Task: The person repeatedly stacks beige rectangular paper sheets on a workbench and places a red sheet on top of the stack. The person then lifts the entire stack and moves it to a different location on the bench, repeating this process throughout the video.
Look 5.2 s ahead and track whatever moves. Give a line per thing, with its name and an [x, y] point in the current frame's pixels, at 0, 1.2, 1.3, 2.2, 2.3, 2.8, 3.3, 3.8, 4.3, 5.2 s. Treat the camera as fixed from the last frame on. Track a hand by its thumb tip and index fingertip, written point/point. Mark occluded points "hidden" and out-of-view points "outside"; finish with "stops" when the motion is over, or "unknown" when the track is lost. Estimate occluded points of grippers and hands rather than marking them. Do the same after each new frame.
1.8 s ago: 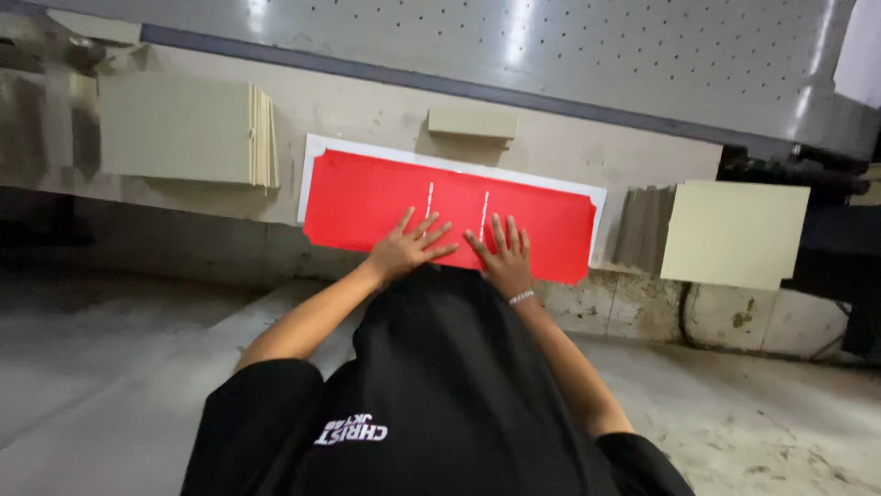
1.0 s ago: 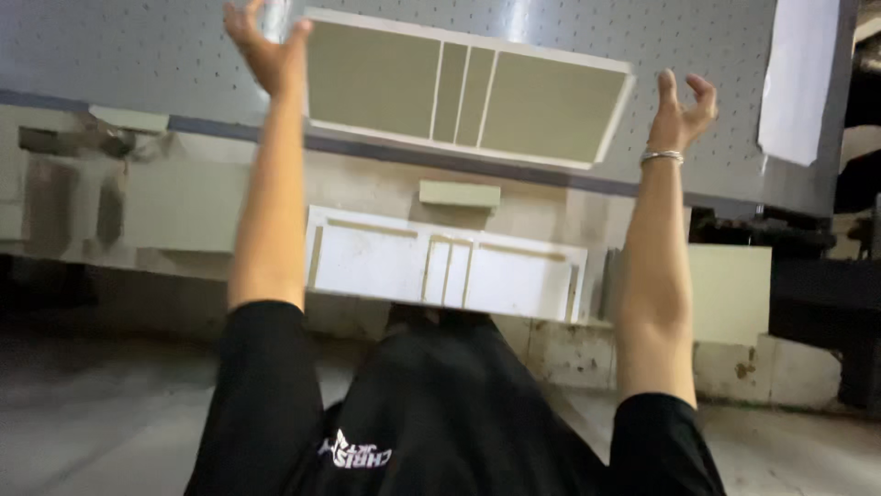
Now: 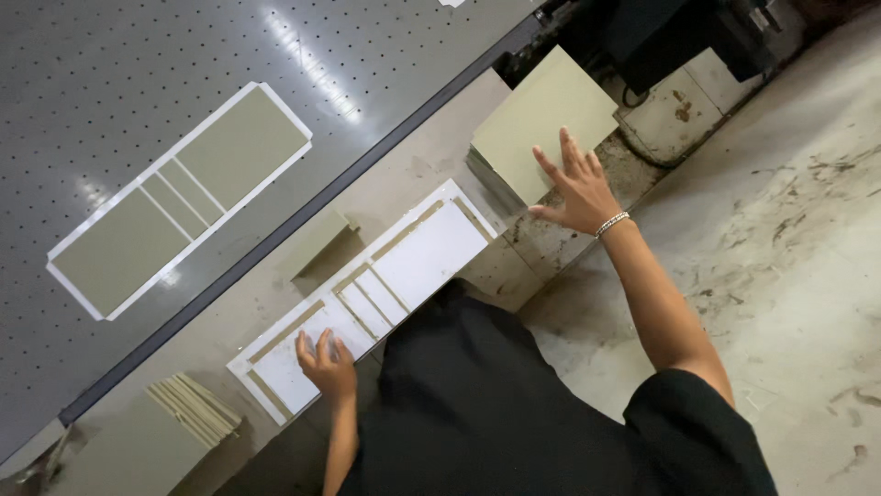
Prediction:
beige rectangular board: [545, 124] [470, 176] [437, 235] [422, 265] [421, 264] [419, 267] [424, 273] [416, 267] [415, 270] [401, 281]
beige rectangular board: [138, 452] [138, 452] [138, 452] [138, 452] [138, 452] [138, 452] [118, 475] [283, 385] [309, 358] [295, 372]
left hand: [336, 337]/[330, 330] [331, 342]/[324, 333] [331, 341]/[324, 332] [327, 354]/[321, 347] [326, 354]/[320, 347] [180, 483]/[136, 471] outside/[124, 489] [316, 393]/[314, 377] [361, 369]/[354, 351] [310, 273]/[291, 248]
right hand: [529, 211]/[532, 149] [475, 214]/[444, 217] [450, 267]/[417, 275] [439, 292]/[410, 301] [437, 291]/[409, 300] [440, 289]/[412, 296] [447, 291]/[416, 299] [442, 296]/[412, 297] [440, 299]/[411, 298] [331, 245]/[308, 229]

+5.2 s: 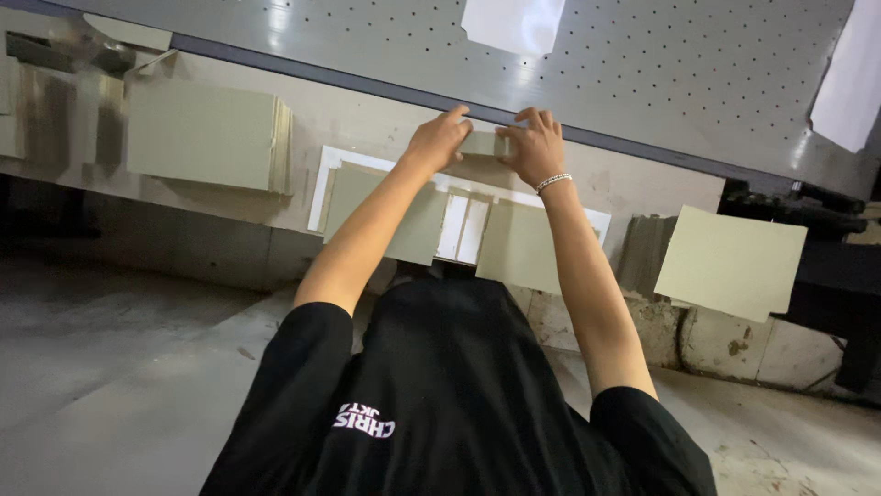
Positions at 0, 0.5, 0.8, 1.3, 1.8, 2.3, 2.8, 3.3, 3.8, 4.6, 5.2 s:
red cover sheet: [854, 76] [854, 76] [854, 76] [854, 76] [854, 76] [854, 76] [854, 76] [854, 76] [854, 76] [854, 76] outside
narrow beige spine strip: hidden [442, 155] [454, 219] [455, 225] [457, 222] [455, 223] [451, 230] stops
narrow beige spine strip: hidden [516, 199] [482, 225] [476, 227] [479, 225] [477, 228] [472, 235] stops
left hand: [457, 161]/[469, 130] [444, 207]/[459, 170] [453, 260]/[456, 232] [451, 256]/[460, 232] [451, 247]/[459, 229] [449, 245]/[460, 216] [442, 223]/[453, 198] [402, 220]/[389, 192] [387, 221]/[377, 194] [422, 224]/[416, 226] [386, 248]/[378, 246]
right hand: [498, 162]/[500, 134] [513, 234]/[540, 197] [471, 254]/[484, 231] [464, 254]/[474, 229] [468, 243]/[473, 225] [464, 239]/[479, 200] [493, 241]/[509, 215] [489, 250]/[509, 219] [501, 244]/[540, 202] [557, 184]/[587, 162] [549, 50]/[559, 3]

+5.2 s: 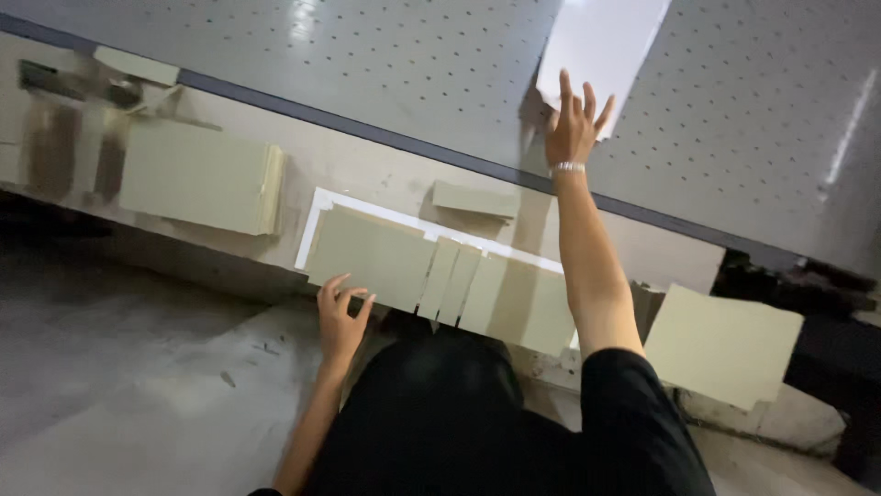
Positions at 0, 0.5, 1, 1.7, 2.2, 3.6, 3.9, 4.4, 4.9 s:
red cover sheet: [603, 48] [463, 226] [525, 412] [496, 419] [524, 400] [374, 363] [368, 359] [378, 346] [434, 347]
left hand: [373, 300]/[367, 296] [427, 211]/[394, 170] [379, 196]/[384, 157] [299, 255]/[314, 241] [304, 245]/[328, 237] [315, 246]/[335, 227] [315, 244]/[336, 224] [320, 240]/[338, 222] [355, 245]/[340, 215]
right hand: [555, 114]/[565, 75] [601, 138]/[584, 130] unknown

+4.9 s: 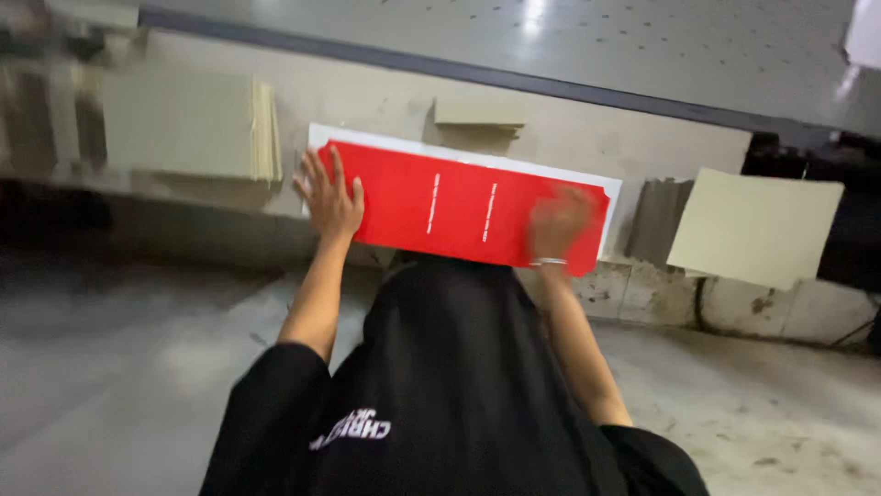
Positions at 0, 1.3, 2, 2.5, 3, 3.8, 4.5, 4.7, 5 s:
red cover sheet: [461, 208] [464, 206] [462, 210] [462, 210] [467, 196] [444, 95] outside stops
left hand: [355, 177]/[333, 145] [370, 172]/[360, 141] [381, 183]/[369, 152] [439, 244]/[461, 238] [351, 187]/[344, 161] unknown
right hand: [544, 204]/[554, 182] [488, 197]/[508, 178] [549, 203]/[582, 175] [488, 251]/[466, 226] [590, 227]/[587, 218] outside [563, 237]/[566, 226] [663, 250]/[680, 238] [672, 264]/[731, 226]

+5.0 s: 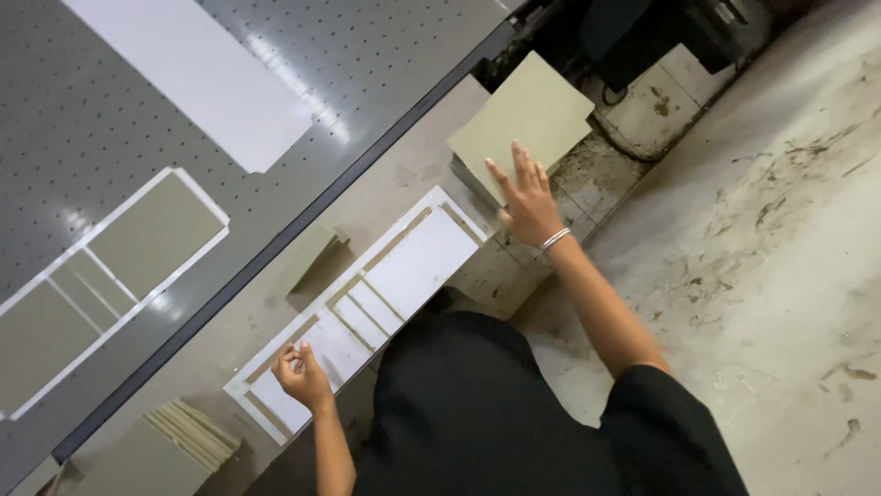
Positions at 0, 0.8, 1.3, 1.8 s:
beige rectangular board: [522, 127] [432, 252] [420, 260] [424, 256]
left hand: [305, 343]/[303, 359] [309, 348]/[307, 359] [297, 381]/[301, 396] [222, 455]/[158, 470]
right hand: [499, 206]/[487, 156] [421, 289]/[389, 291] [415, 309]/[384, 306] [419, 326]/[386, 303]

